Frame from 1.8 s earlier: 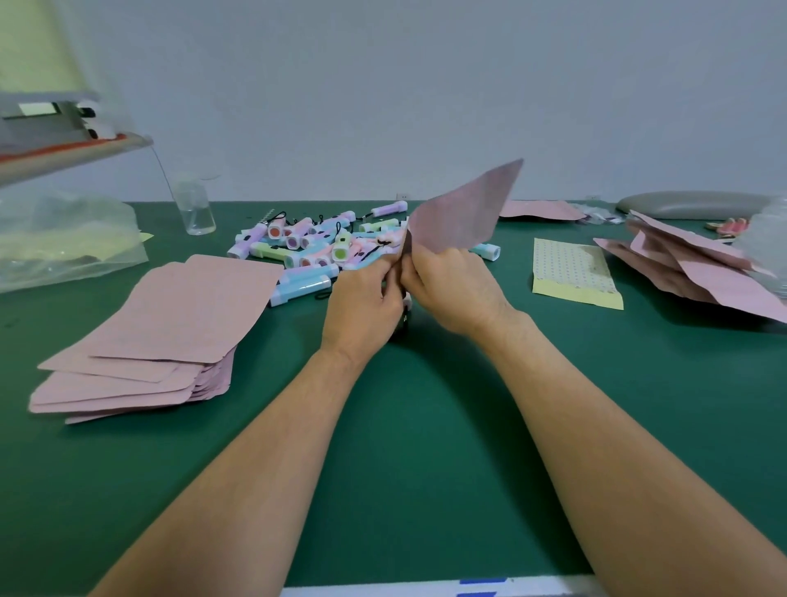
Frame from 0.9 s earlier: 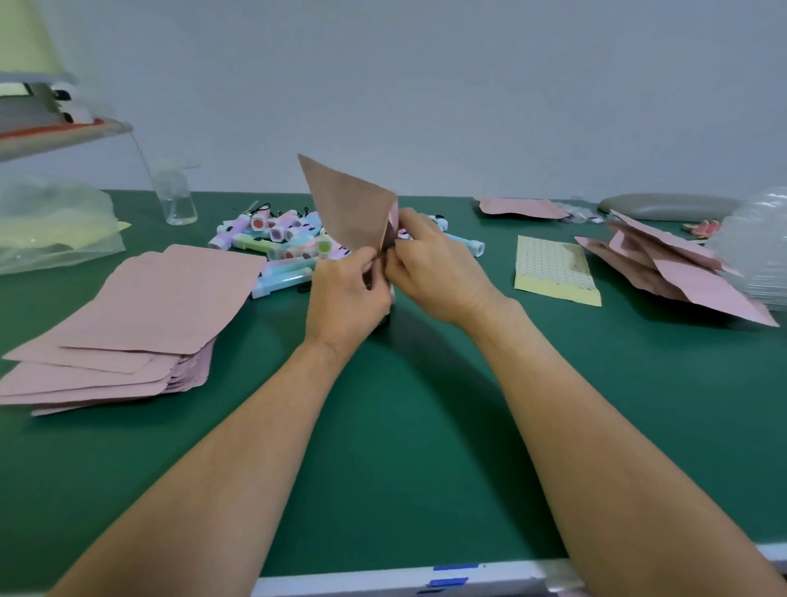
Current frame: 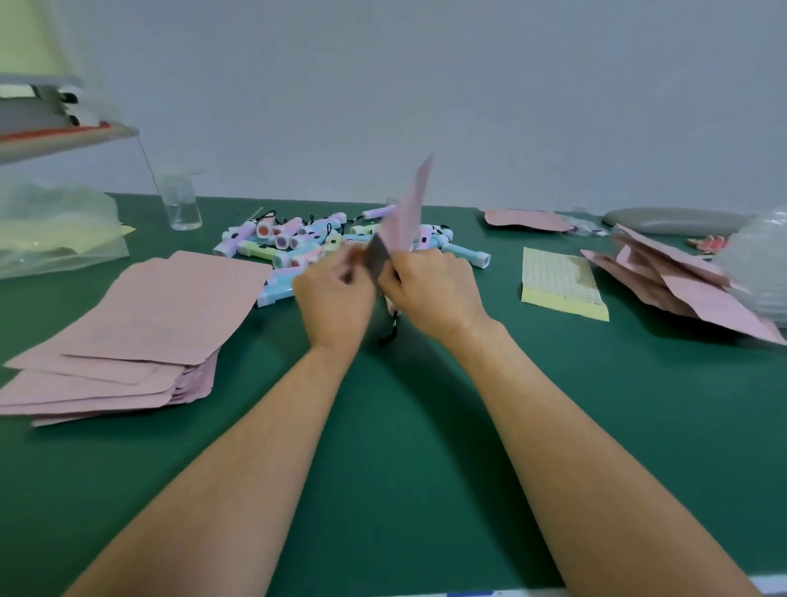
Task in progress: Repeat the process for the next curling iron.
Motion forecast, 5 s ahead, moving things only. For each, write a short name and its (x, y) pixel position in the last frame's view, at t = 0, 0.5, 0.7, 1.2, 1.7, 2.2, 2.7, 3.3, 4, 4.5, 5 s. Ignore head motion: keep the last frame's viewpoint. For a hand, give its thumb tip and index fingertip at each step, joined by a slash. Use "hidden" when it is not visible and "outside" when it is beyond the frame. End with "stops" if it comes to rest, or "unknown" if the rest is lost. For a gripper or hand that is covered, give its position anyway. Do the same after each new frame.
pink foil-lined zip pouch: (401, 222) (395, 206) (384, 216) (400, 215) (384, 217) (398, 236) (399, 221) (387, 216) (331, 213) (399, 214) (416, 217)
left hand: (355, 260)/(370, 248) (388, 267)/(394, 251) (353, 251)/(352, 227) (378, 277)/(371, 233) (349, 260)/(362, 240) (379, 280)/(392, 254) (386, 278)/(374, 243) (362, 289)/(362, 224) (400, 253)/(405, 277) (407, 289)/(402, 251) (402, 258)/(378, 219)
right hand: (389, 265)/(401, 276) (406, 262)/(421, 292) (410, 274)/(423, 302) (407, 286)/(418, 303) (429, 280)/(428, 298) (412, 280)/(422, 297) (424, 268)/(439, 292) (422, 272)/(414, 293) (387, 279)/(353, 263) (410, 261)/(395, 237) (416, 232)/(402, 245)

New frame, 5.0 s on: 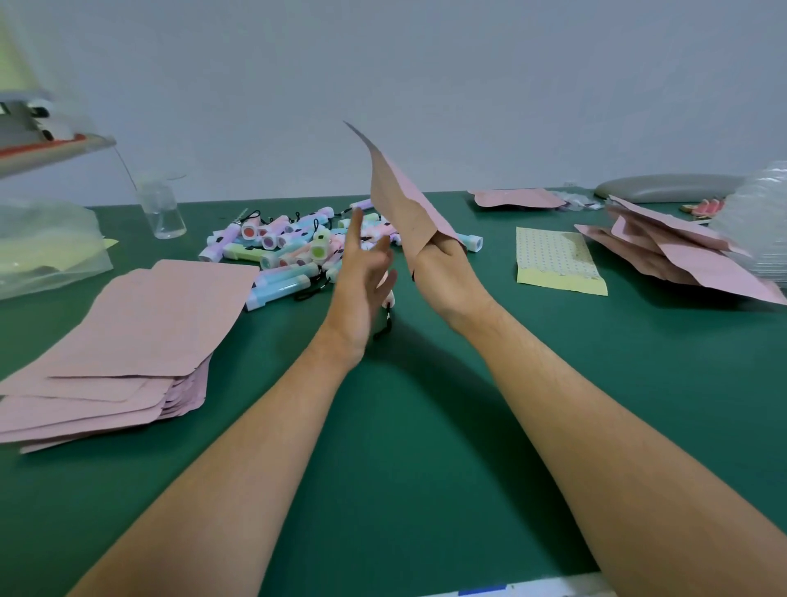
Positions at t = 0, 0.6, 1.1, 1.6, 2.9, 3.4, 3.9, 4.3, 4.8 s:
pink foil-lined zip pouch: (401, 203) (357, 240) (371, 249) (360, 257) (372, 238) (372, 255) (354, 246) (289, 256) (304, 245)
left hand: (389, 248)/(363, 209) (363, 223)/(393, 229) (377, 236)/(404, 237) (324, 221)/(383, 233) (348, 241)/(380, 239) (385, 238)/(409, 248) (371, 247)/(390, 239) (305, 243)/(319, 243) (295, 224)/(331, 227)
right hand: (402, 220)/(389, 234) (373, 292)/(344, 270) (371, 284)/(350, 260) (372, 301)/(365, 280) (376, 276)/(363, 266) (375, 292)/(389, 267) (377, 288)/(363, 291) (397, 248)/(396, 277) (416, 301)/(372, 288)

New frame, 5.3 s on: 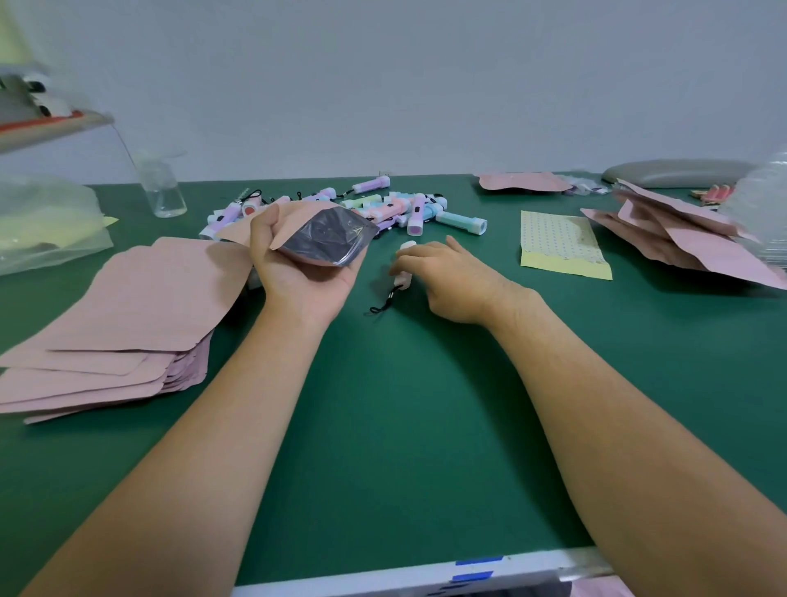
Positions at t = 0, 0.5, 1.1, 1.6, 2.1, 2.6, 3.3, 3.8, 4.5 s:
pink foil-lined zip pouch: (301, 223) (298, 220) (294, 217) (290, 216) (284, 216) (293, 216) (295, 218) (332, 215) (309, 220)
small pink wand with black strap: (405, 266) (419, 249) (417, 263) (410, 210) (344, 220) (340, 240) (317, 237) (325, 239) (335, 241)
left hand: (294, 203)/(325, 207) (294, 203)/(318, 204) (295, 199)/(328, 202) (284, 198)/(309, 198) (274, 200)/(327, 198) (293, 200)/(338, 206) (292, 201)/(331, 217) (345, 204)/(387, 217) (298, 198)/(341, 198)
right hand: (436, 284)/(395, 272) (409, 238)/(421, 233) (401, 253)/(407, 242) (408, 197)/(412, 195) (351, 217)/(356, 209) (351, 241)/(353, 226) (344, 246)/(331, 240) (370, 242)/(359, 253) (379, 249)/(348, 218)

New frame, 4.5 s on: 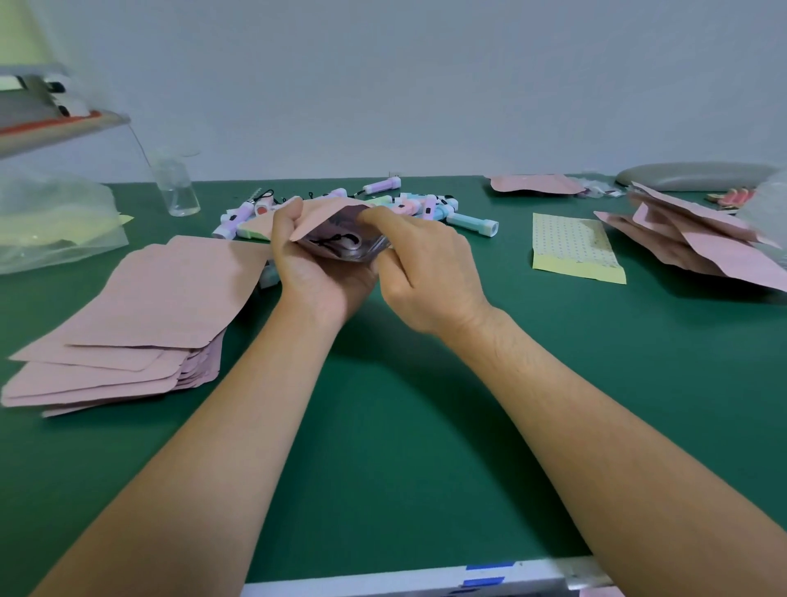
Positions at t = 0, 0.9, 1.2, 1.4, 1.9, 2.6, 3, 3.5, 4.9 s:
pink foil-lined zip pouch: (322, 220) (329, 221) (343, 223) (356, 218) (418, 221) (397, 303) (404, 315) (409, 328) (404, 320)
small pink wand with black strap: (347, 241) (333, 234) (346, 229) hidden hidden hidden hidden hidden hidden
left hand: (312, 198)/(353, 199) (317, 199)/(366, 198) (314, 197)/(384, 207) (279, 182)/(381, 207) (374, 205)/(371, 221) (372, 237)/(375, 240) (387, 241)/(377, 244) (405, 258)/(379, 235) (405, 248)/(393, 245)
right hand: (392, 250)/(361, 219) (415, 240)/(403, 203) (418, 224)/(414, 213) (434, 199)/(429, 198) (497, 171)/(491, 196) (434, 236)/(427, 248) (430, 248)/(432, 259) (415, 267)/(420, 230) (422, 260)/(426, 231)

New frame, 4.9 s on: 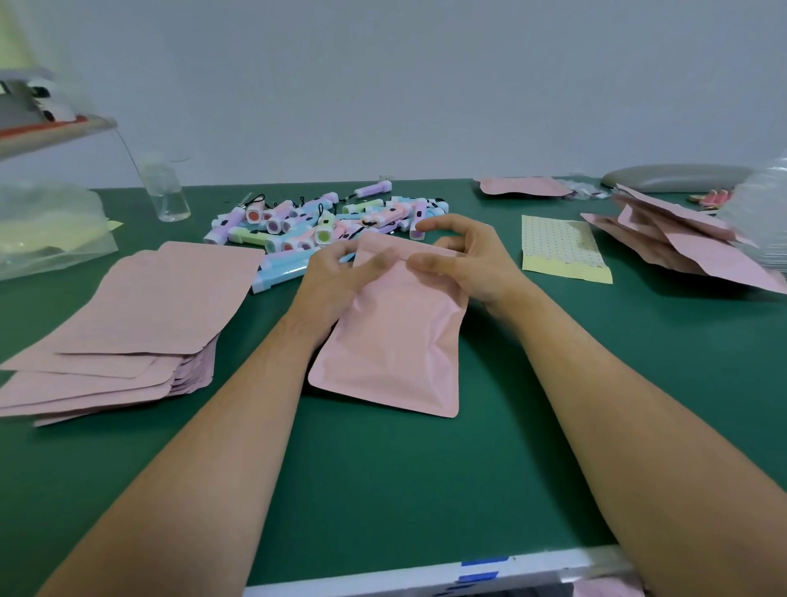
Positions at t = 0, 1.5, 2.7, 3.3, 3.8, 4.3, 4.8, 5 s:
pink foil-lined zip pouch: (397, 322) (406, 320) (406, 319) (404, 317) (401, 303) (395, 295) (394, 289) (395, 288)
left hand: (396, 251)/(384, 248) (395, 266)/(393, 270) (396, 265)/(393, 269) (393, 262)/(389, 268) (368, 248)/(371, 261) (371, 254)/(355, 237) (371, 243)/(360, 231) (375, 241)/(362, 226)
right hand: (414, 263)/(417, 234) (572, 264)/(581, 263) (588, 250)/(581, 252) (514, 241)/(512, 245) (415, 266)/(420, 250) (411, 276)/(407, 258) (407, 269)/(406, 250) (409, 266)/(412, 246)

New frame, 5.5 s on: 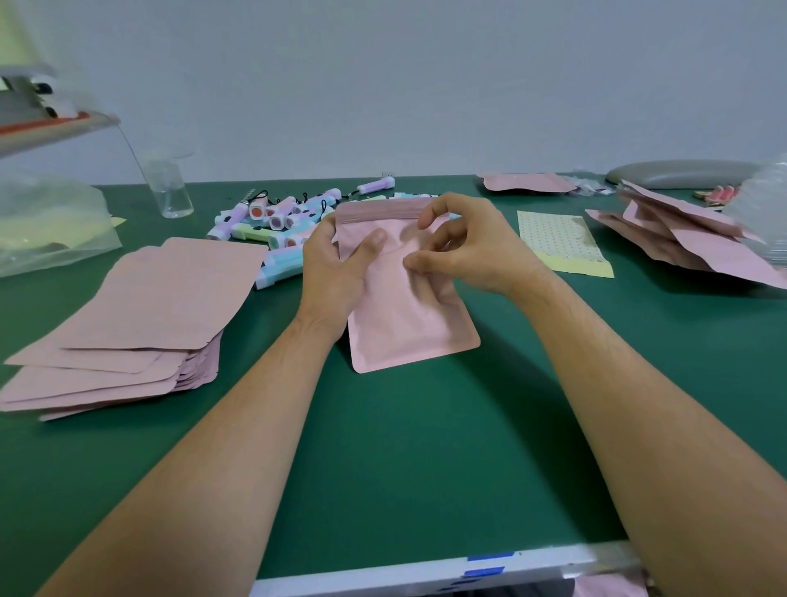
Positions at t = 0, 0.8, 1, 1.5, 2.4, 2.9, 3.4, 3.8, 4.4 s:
pink foil-lined zip pouch: (401, 286) (407, 299) (408, 305) (397, 282) (398, 227) (487, 141) (679, 184) (674, 177) (679, 195)
small round white sticker: hidden (414, 281) (414, 287) (394, 266) (390, 211) (473, 129) hidden hidden hidden
left hand: (382, 238)/(366, 223) (397, 250)/(387, 237) (393, 231)/(393, 249) (351, 217)/(358, 234) (356, 234)/(346, 228) (353, 216)/(361, 224) (326, 222)/(363, 232) (324, 223)/(353, 228) (337, 228)/(360, 229)
right hand: (407, 262)/(424, 234) (455, 220)/(458, 244) (447, 237)/(455, 263) (436, 262)/(447, 275) (438, 240)/(427, 249) (512, 185)/(503, 192) (667, 210)/(647, 223) (670, 185)/(653, 195) (510, 230)/(509, 214)

